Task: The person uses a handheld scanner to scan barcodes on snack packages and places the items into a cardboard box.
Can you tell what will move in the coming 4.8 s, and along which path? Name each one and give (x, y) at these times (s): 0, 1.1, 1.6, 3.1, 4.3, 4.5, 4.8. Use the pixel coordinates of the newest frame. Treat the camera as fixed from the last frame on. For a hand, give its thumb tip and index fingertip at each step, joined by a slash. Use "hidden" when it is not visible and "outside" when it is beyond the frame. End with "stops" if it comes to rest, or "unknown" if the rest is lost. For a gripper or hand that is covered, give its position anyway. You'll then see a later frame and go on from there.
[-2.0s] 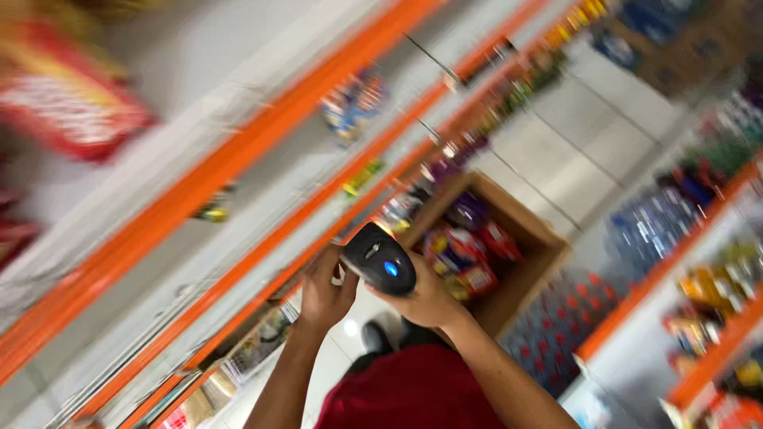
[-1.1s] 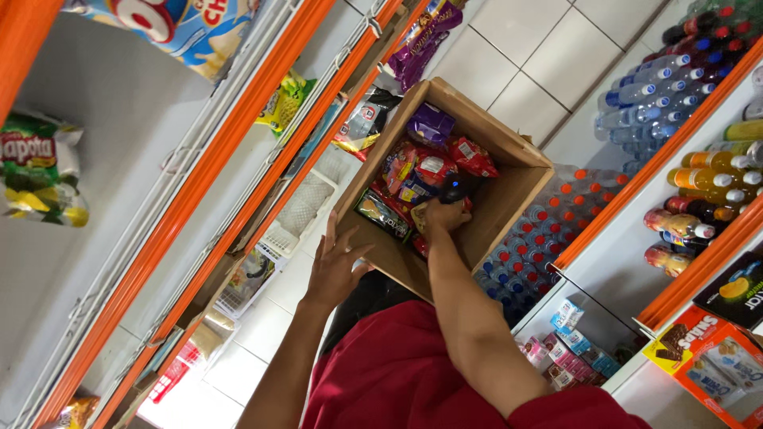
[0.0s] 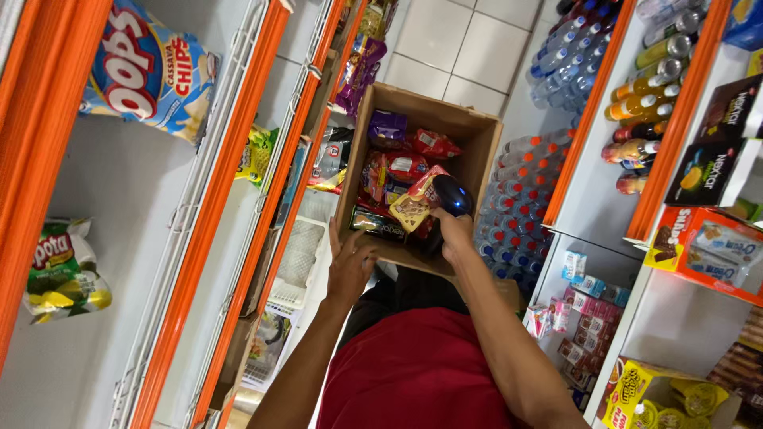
black handheld barcode scanner: (451, 197) (453, 113) (451, 96) (286, 203) (296, 137) (300, 149) (296, 241)
red and yellow Good Time cookie pack: (417, 200) (417, 110) (389, 126) (190, 315) (205, 249) (171, 265) (160, 275)
left hand: (373, 260)/(375, 249) (430, 169)/(386, 131) (377, 154)/(371, 151) (213, 316)/(195, 301) (231, 255)/(205, 254) (217, 261)/(200, 261) (209, 268)/(189, 269)
right hand: (433, 210)/(434, 203) (445, 136)/(439, 119) (436, 124)/(435, 113) (274, 245)/(269, 217) (295, 191)/(284, 162) (303, 188)/(299, 180) (309, 278)/(310, 269)

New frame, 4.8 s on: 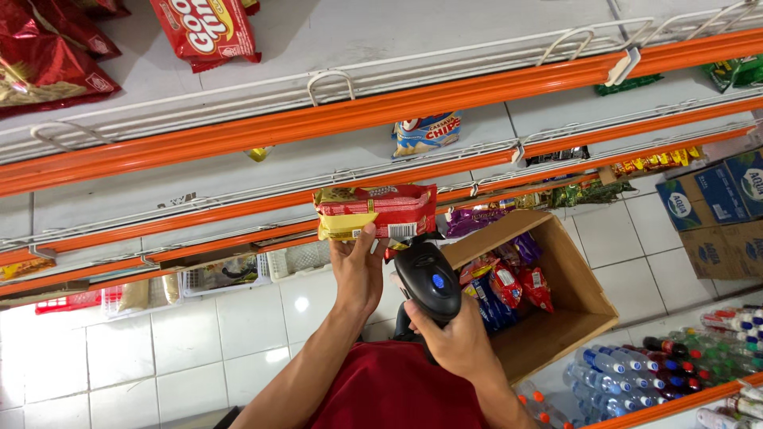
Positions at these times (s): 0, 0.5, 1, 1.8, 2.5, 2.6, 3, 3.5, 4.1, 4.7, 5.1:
black handheld barcode scanner: (428, 281) (492, 245) (479, 180) (286, 51) outside outside outside (398, 145) (497, 331) (496, 307) (468, 307)
red and yellow Good Time cookie pack: (376, 213) (389, 272) (382, 233) outside outside outside outside outside hidden hidden hidden
left hand: (368, 228)/(353, 211) (397, 297)/(377, 280) (327, 231)/(302, 170) (244, 14)/outside outside outside outside (322, 83)/(331, 60) (431, 334)/(443, 315) (448, 338)/(448, 320) (456, 337)/(455, 320)
right hand: (408, 307)/(410, 302) (464, 269)/(473, 240) (408, 235)/(424, 165) (277, 124)/(248, 14) outside outside (315, 19)/outside (410, 179)/(433, 103) (479, 339)/(484, 339) (486, 301)/(498, 306) (447, 316)/(472, 319)

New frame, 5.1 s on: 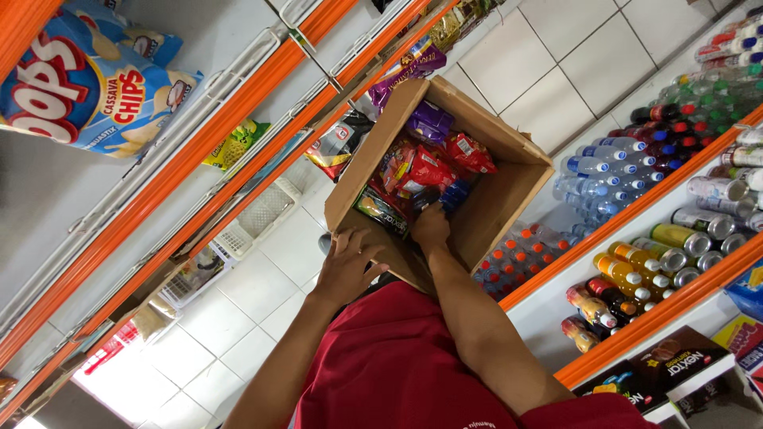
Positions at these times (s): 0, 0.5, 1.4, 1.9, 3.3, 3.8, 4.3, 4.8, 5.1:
black handheld barcode scanner: (426, 199) (415, 194) (451, 231) (427, 238) (396, 216) (431, 220) (377, 254) (389, 242) (337, 215)
red and blue Good Time cookie pack: hidden (420, 239) (382, 243) (348, 251) (346, 273) (318, 211) (278, 184) (258, 208) (261, 274)
left hand: (388, 267)/(384, 247) (389, 263)/(383, 245) (373, 255)/(355, 196) (331, 244)/(349, 207) (337, 259)/(346, 223) (281, 226)/(288, 204) (254, 210)/(257, 193) (265, 247)/(228, 213) (265, 334)/(236, 345)
right hand: (407, 220)/(436, 208) (411, 218)/(418, 203) (414, 266)/(437, 213) (383, 261)/(406, 218) (368, 246)/(375, 219) (383, 237)/(401, 213) (349, 276)/(358, 259) (347, 265)/(355, 235) (310, 254)/(324, 191)

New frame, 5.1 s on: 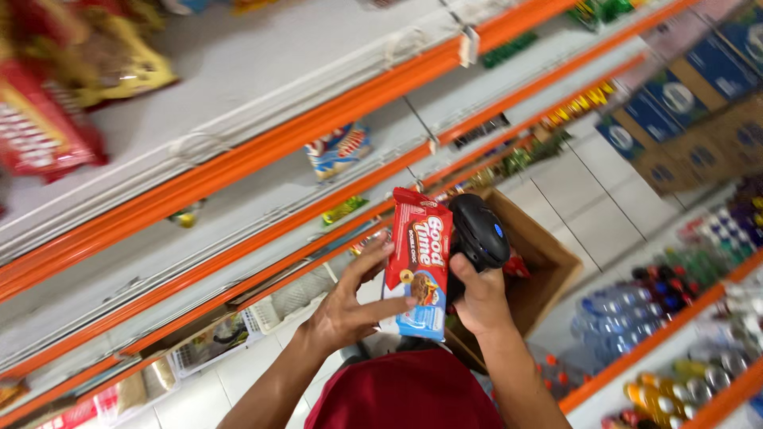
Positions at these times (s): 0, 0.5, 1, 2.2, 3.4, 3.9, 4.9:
black handheld barcode scanner: (478, 232) (350, 197) (331, 204) (139, 51) (481, 309) (490, 276) (485, 250)
red and blue Good Time cookie pack: (417, 265) (284, 252) (210, 190) outside hidden hidden hidden
left hand: (400, 318)/(408, 302) (293, 302)/(249, 240) (231, 259)/(159, 206) (130, 64)/(103, 39) (430, 337)/(433, 315) (430, 336)/(435, 325) (436, 335)/(439, 321)
right hand: (459, 253)/(464, 220) (310, 248)/(320, 190) (303, 248)/(302, 209) (148, 121)/(146, 80) (466, 315)/(464, 312) (467, 274)/(484, 280) (481, 259)/(497, 248)

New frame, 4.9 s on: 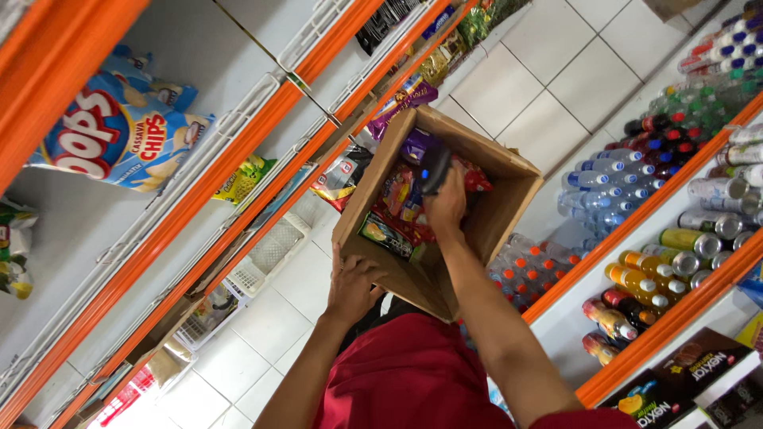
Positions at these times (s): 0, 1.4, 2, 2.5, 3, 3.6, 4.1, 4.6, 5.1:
black handheld barcode scanner: (433, 172) (464, 214) (328, 213) (260, 235) (214, 247) (226, 262) (183, 306) (168, 342) (140, 428)
purple Walens snack pack: (417, 147) (360, 257) (270, 284) (196, 318) (193, 331) (181, 344) (148, 382) (56, 424) (69, 409)
left hand: (384, 290)/(387, 273) (343, 282)/(342, 259) (260, 318)/(250, 285) (163, 364)/(157, 331) (135, 384)/(172, 337) (124, 395)/(126, 357) (101, 412)/(118, 366) outside/(34, 420) (135, 419)/(60, 410)
right hand: (431, 184)/(447, 166) (454, 222)/(449, 219) (313, 255)/(319, 215) (248, 272)/(256, 230) (211, 292)/(221, 239) (223, 292)/(228, 268) (185, 353)/(182, 307) (171, 385)/(160, 354) outside

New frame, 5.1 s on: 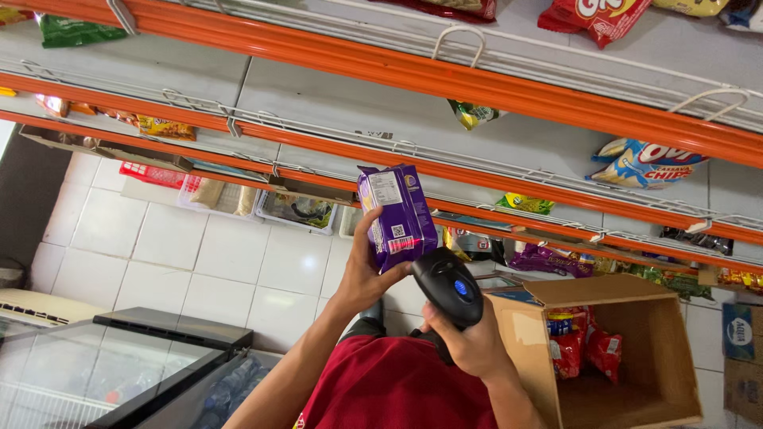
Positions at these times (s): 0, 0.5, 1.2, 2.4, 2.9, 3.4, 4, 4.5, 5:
black handheld barcode scanner: (448, 287) (476, 274) (520, 249) (181, 354) (118, 362) (92, 292) outside outside outside
purple Walens snack pack: (397, 217) (399, 224) (449, 232) (179, 239) (114, 247) (74, 173) outside outside outside
left hand: (410, 268)/(379, 206) (412, 284)/(383, 225) (450, 290)/(402, 242) (180, 245)/(222, 226) (87, 273)/(156, 249) (52, 192)/(138, 172) outside outside outside
right hand: (427, 308)/(429, 300) (447, 292)/(448, 283) (467, 282)/(480, 243) (191, 333)/(183, 318) (131, 344)/(114, 323) (101, 272)/(70, 240) outside outside outside

